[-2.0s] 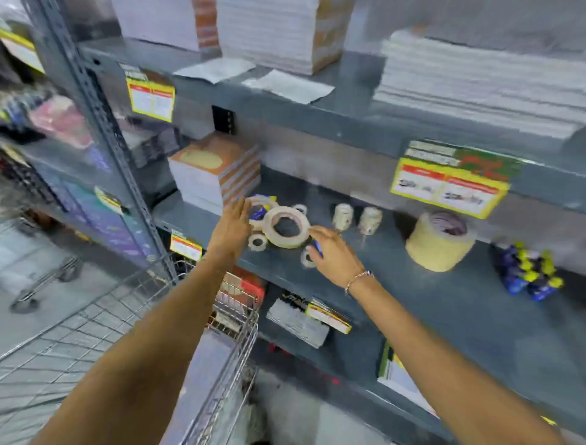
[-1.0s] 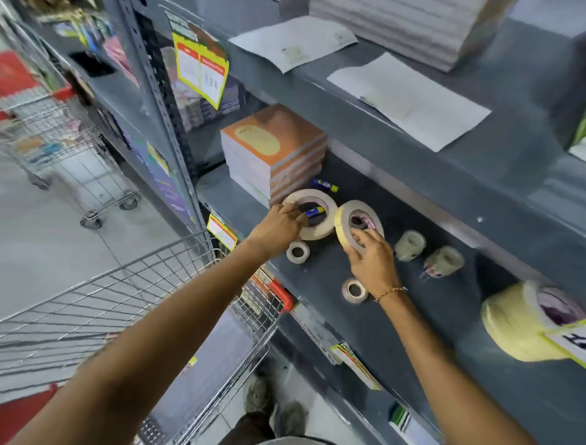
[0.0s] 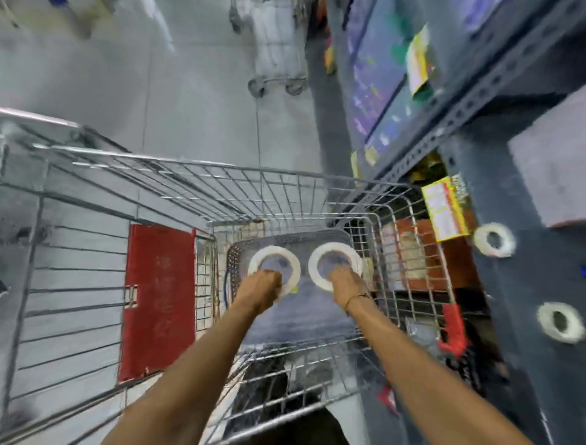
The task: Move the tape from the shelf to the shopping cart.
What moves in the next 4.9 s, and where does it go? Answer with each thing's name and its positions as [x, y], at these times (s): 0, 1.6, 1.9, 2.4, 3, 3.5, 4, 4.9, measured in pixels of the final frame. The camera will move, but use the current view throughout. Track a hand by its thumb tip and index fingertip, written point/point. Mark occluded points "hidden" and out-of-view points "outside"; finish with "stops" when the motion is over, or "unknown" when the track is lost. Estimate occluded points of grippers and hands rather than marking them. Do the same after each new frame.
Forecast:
large masking tape roll with pink core: [335, 266] hidden [324, 260] stops
small tape roll: [494, 240] hidden [503, 266] [384, 291] [308, 306] [310, 311] [312, 315] [312, 315]
small tape roll: [560, 322] [554, 322] [525, 303] [398, 306] [326, 308] [330, 312] [334, 316] [334, 316]
small tape roll: outside outside outside outside outside outside outside [392, 270]
small tape roll: outside outside outside outside outside outside outside [460, 307]
left hand: [272, 292]/[273, 287] [494, 250]/[517, 244] [498, 280]/[516, 253] [301, 311]/[293, 282] [303, 305]/[299, 289] [466, 304]/[494, 288] outside [391, 290]/[391, 251]
right hand: [334, 287]/[330, 276] [535, 326]/[538, 295] [507, 304]/[506, 284] [328, 293]/[332, 281] [328, 303]/[336, 292] [526, 337]/[527, 334] outside [438, 311]/[452, 284]

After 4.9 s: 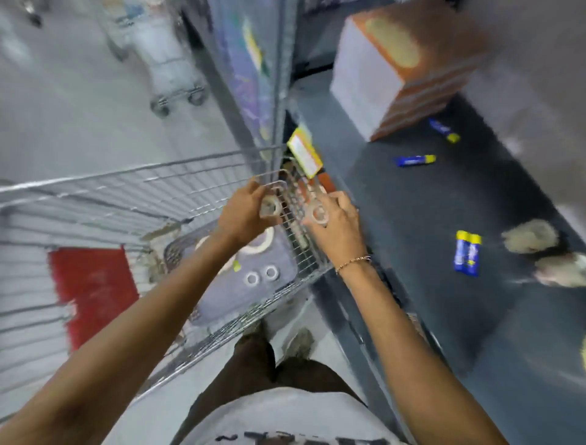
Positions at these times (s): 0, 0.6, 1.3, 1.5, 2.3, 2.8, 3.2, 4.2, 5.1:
small tape roll: [270, 206] [250, 276] [255, 277] [258, 281] stops
small tape roll: [318, 213] [265, 271] [267, 273] [268, 274] [275, 275] stops
blue glue stick with yellow cap: [417, 161] [417, 161] [417, 161] [417, 161] [417, 161] [422, 164] [325, 187] [200, 289] hidden
blue glue stick with yellow cap: [461, 250] [461, 250] [461, 250] [461, 250] [461, 250] [435, 226] [351, 190] hidden hidden
left hand: [279, 222]/[272, 195] [246, 285]/[246, 268] [254, 286]/[251, 271] [257, 287]/[251, 274] [329, 166]/[338, 158] [415, 162]/[414, 153] [326, 195]/[326, 189] [203, 281]/[198, 292] unknown
right hand: [308, 223]/[314, 200] [262, 277]/[268, 260] [269, 272]/[267, 257] [271, 272]/[268, 259] [371, 209]/[370, 206] [432, 226]/[427, 233] [346, 191]/[344, 194] [224, 276]/[226, 276] [459, 245]/[473, 250]

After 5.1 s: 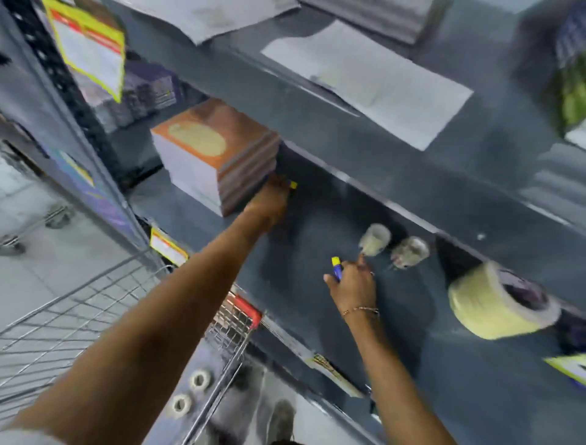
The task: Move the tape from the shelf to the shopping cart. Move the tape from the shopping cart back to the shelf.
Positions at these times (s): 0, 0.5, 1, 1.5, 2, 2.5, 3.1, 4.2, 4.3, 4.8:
large masking tape roll: [109, 397] [109, 397] [109, 397] [109, 397] [109, 397] [114, 396] [84, 351] [442, 365] stops
large masking tape roll with pink core: [167, 345] [167, 345] [167, 345] [167, 345] [167, 345] [167, 344] [179, 306] [491, 371] [464, 359] [451, 357]
blue glue stick with yellow cap: hidden hidden [170, 300] outside outside outside stops
blue glue stick with yellow cap: [338, 269] [320, 257] [205, 277] [137, 410] [137, 432] outside stops
right hand: [328, 273]/[342, 270] [317, 261]/[320, 261] [198, 276]/[203, 273] [118, 418]/[135, 397] [150, 423]/[159, 425] [173, 363]/[165, 350] [163, 349]/[157, 331] [456, 397]/[463, 365] [434, 385]/[439, 355] [423, 379]/[430, 352]

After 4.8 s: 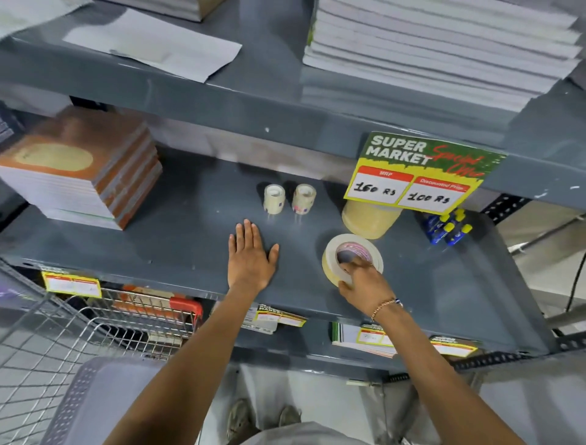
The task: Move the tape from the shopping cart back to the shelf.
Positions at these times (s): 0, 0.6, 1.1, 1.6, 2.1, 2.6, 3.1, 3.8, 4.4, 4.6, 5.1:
large masking tape roll: [346, 265] [348, 266] [424, 208] hidden hidden hidden hidden hidden hidden hidden hidden
large masking tape roll with pink core: [353, 259] [354, 259] [428, 201] hidden hidden hidden hidden hidden hidden [378, 182] [378, 182]
small tape roll: hidden hidden hidden hidden hidden hidden hidden hidden [240, 267] [308, 263] [313, 264]
small tape roll: hidden hidden hidden hidden hidden hidden [152, 428] [161, 363] [171, 292] [205, 278] [278, 250]
small tape roll: [171, 397] [171, 397] [171, 397] [171, 397] [171, 397] [171, 397] [171, 397] [207, 335] [249, 262] [313, 260] [314, 260]
left hand: [275, 244]/[251, 223] [275, 244]/[251, 223] [301, 248]/[269, 230] [302, 246]/[270, 228] [302, 246]/[271, 227] [152, 302]/[108, 298] [150, 435]/[133, 425] [135, 444]/[131, 435] [167, 304]/[166, 283] [253, 269]/[260, 250] [245, 230]/[228, 210]
right hand: [340, 282]/[340, 262] [338, 284]/[345, 270] [396, 229]/[398, 213] [378, 196]/[377, 185] [373, 208]/[369, 188] [230, 284]/[223, 281] [137, 397]/[136, 394] [151, 402]/[144, 405] [236, 267]/[235, 254] [308, 264]/[307, 256] [307, 276]/[305, 246]

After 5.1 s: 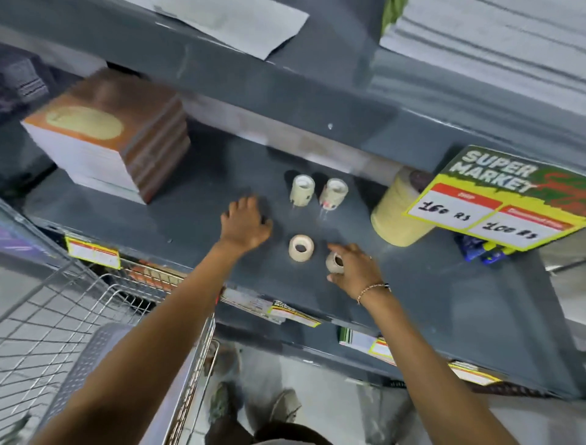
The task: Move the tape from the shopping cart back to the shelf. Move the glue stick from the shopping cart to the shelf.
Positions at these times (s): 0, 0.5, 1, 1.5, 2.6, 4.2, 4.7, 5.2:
small tape roll: [335, 266] [339, 221] hidden hidden hidden hidden hidden hidden
small tape roll: [300, 246] [300, 246] [300, 246] [300, 246] [300, 173] hidden hidden hidden
small tape roll: [336, 261] [342, 216] [334, 181] [334, 181] hidden hidden hidden hidden
blue glue stick with yellow cap: hidden hidden hidden hidden hidden hidden outside [153, 325]
blue glue stick with yellow cap: hidden hidden hidden hidden hidden outside [127, 430] [169, 313]
left hand: [269, 220]/[254, 197] [266, 222]/[244, 196] [266, 222]/[243, 196] [266, 221]/[243, 196] [265, 221]/[243, 196] outside outside [162, 334]/[154, 321]
right hand: [327, 278]/[329, 245] [334, 224]/[331, 213] [331, 189]/[330, 176] [329, 192]/[327, 174] [299, 186]/[291, 170] outside [122, 433]/[138, 418] [174, 326]/[169, 312]

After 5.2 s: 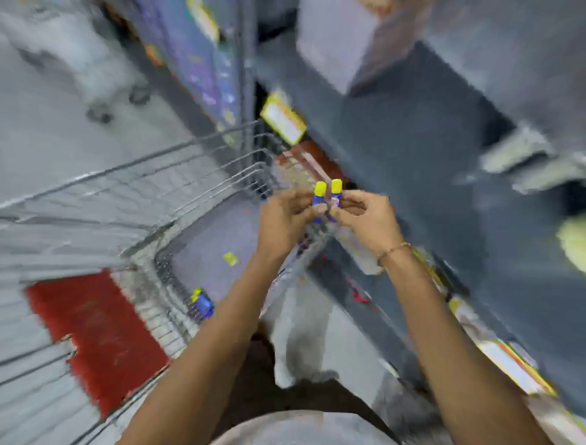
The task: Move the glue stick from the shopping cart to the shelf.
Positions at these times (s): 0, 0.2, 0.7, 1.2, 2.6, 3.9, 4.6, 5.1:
blue glue stick with yellow cap: [204, 301] [204, 301] hidden hidden hidden [209, 281] [364, 220] outside
blue glue stick with yellow cap: [200, 306] [200, 306] hidden hidden hidden [203, 289] [333, 205] outside
blue glue stick with yellow cap: [319, 200] [512, 250] outside outside hidden hidden hidden outside
blue glue stick with yellow cap: [336, 197] [522, 260] outside outside hidden hidden hidden outside
left hand: [321, 212]/[320, 198] [500, 267]/[500, 245] outside outside [188, 294]/[188, 295] [203, 293]/[201, 291] [332, 211]/[341, 201] outside
right hand: [331, 211]/[330, 199] [501, 275]/[513, 261] outside outside [210, 283]/[214, 277] [203, 287]/[214, 281] [358, 227]/[354, 223] outside

